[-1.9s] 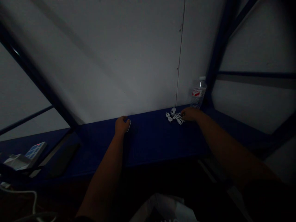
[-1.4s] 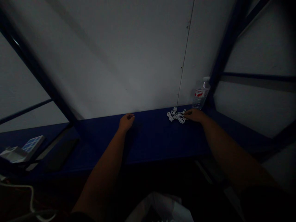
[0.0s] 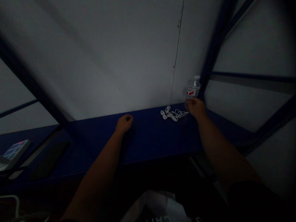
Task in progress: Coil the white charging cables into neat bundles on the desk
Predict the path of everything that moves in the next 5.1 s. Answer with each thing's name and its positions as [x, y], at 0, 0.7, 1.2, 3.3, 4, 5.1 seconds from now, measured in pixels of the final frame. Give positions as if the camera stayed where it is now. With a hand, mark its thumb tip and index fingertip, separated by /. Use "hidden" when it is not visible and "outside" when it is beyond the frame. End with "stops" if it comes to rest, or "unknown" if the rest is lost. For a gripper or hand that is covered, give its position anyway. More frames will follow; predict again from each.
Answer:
white charging cable: [167, 109] [167, 109] [167, 109] hidden [142, 125] hidden
left hand: [133, 119]/[133, 118] [151, 127]/[151, 128] [148, 131]/[149, 133] [146, 127]/[145, 127] [148, 129]/[146, 119] [153, 128]/[153, 130]
right hand: [186, 103]/[185, 101] [152, 128]/[149, 123] [154, 130]/[150, 128] unknown

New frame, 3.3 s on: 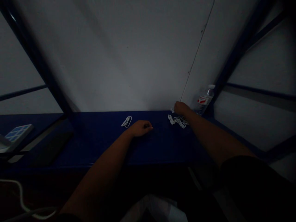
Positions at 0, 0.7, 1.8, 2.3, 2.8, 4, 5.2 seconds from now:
white charging cable: hidden [151, 126] hidden [149, 134] stops
white charging cable: [180, 123] [180, 123] [180, 123] [180, 123] [180, 123] [149, 116] [150, 119]
white twist tie: hidden hidden [166, 131] [204, 134] hidden [208, 138] [208, 138]
left hand: [153, 129]/[152, 129] [155, 131]/[153, 120] [162, 131]/[161, 133] [156, 122]/[153, 127] [152, 126]/[150, 127] [145, 111]/[151, 118] [151, 118]/[150, 122]

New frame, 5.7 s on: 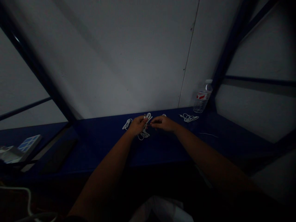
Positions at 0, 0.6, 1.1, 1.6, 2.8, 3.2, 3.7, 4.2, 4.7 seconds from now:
white charging cable: [148, 119] [149, 117] [148, 116] [147, 119] [143, 120] [140, 116] [134, 116] [123, 120] [122, 123]
left hand: [149, 118]/[149, 123] [149, 119]/[149, 119] [147, 117]/[148, 118] [149, 117]/[150, 120] [146, 114]/[146, 117] [145, 113]/[144, 115] [139, 114]/[138, 116] [127, 119]/[121, 117] [141, 119]/[142, 118]
right hand: [151, 126]/[150, 125] [152, 123]/[151, 123] [150, 127]/[150, 124] [153, 121]/[152, 122] [150, 123]/[150, 124] [151, 124]/[150, 125] [154, 122]/[153, 123] [158, 118]/[159, 119] [159, 118]/[159, 119]

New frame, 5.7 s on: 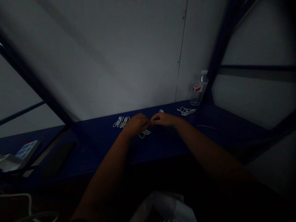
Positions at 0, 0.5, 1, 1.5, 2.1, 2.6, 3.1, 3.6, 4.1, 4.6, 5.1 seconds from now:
black twist tie: [151, 122] [151, 122] [154, 120] [154, 120] [152, 118] [153, 118] [157, 116] [158, 123] [160, 128] [165, 127] [163, 128]
left hand: [150, 124]/[151, 125] [150, 125]/[151, 125] [151, 122]/[155, 122] [151, 120]/[153, 120] [149, 116]/[150, 110] [154, 119]/[154, 121] [151, 120]/[155, 117] [152, 125]/[158, 123] [156, 128]/[158, 130] [163, 129]/[161, 131] [159, 131]/[160, 133]
right hand: [151, 123]/[151, 126] [152, 126]/[152, 126] [157, 126]/[155, 125] [154, 120]/[154, 125] [152, 118]/[154, 123] [153, 118]/[153, 118] [160, 116]/[160, 120] [162, 127]/[160, 130] [163, 134]/[165, 135] [172, 131]/[173, 134] [165, 124]/[166, 132]

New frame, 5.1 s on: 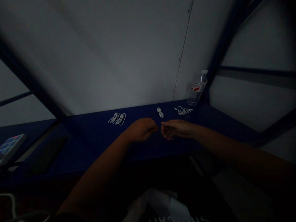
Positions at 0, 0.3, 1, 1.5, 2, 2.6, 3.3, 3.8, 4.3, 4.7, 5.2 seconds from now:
black twist tie: [160, 126] [163, 132] [163, 129] [161, 127] [168, 134] [163, 127] [169, 124] [188, 125] [171, 138] [168, 132] hidden
left hand: [155, 130]/[157, 132] [157, 135]/[161, 135] [160, 129]/[159, 131] [157, 129]/[157, 129] [160, 137]/[163, 137] [155, 127]/[156, 130] [153, 124]/[149, 130] [152, 126]/[147, 132] [163, 139]/[160, 143] [158, 130]/[157, 132] [142, 128]/[144, 126]
right hand: [162, 122]/[162, 131] [164, 133]/[168, 138] [166, 131]/[168, 134] [167, 118]/[166, 129] [170, 134]/[173, 139] [174, 125]/[172, 125] [181, 125]/[178, 125] [195, 127]/[193, 129] [182, 142]/[177, 139] [179, 135]/[176, 135] [184, 115]/[184, 116]

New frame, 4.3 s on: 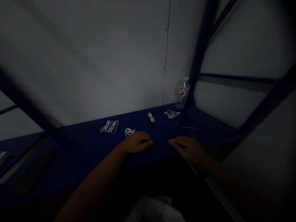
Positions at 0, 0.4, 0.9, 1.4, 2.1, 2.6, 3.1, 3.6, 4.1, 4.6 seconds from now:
white charging cable: [130, 132] [130, 132] [129, 134] [116, 128] stops
white charging cable: [151, 117] [151, 117] [151, 117] [147, 118] [131, 123] [133, 123] [134, 125] [129, 122] [134, 126] [135, 127]
left hand: [154, 144]/[151, 147] [149, 135]/[148, 137] [135, 134]/[137, 132] [122, 121]/[125, 120] [136, 124]/[138, 124] [136, 127]/[137, 125] [137, 128]/[138, 128] [133, 121]/[133, 123] [135, 128]/[138, 127] [135, 127]/[137, 129]
right hand: [172, 145]/[167, 143] [169, 139]/[167, 138] [173, 119]/[173, 120] [147, 119]/[148, 118] [138, 122]/[137, 122] [138, 128]/[139, 129] [139, 125]/[140, 126] [138, 128]/[138, 129] [144, 118]/[147, 119] [179, 115]/[180, 116]

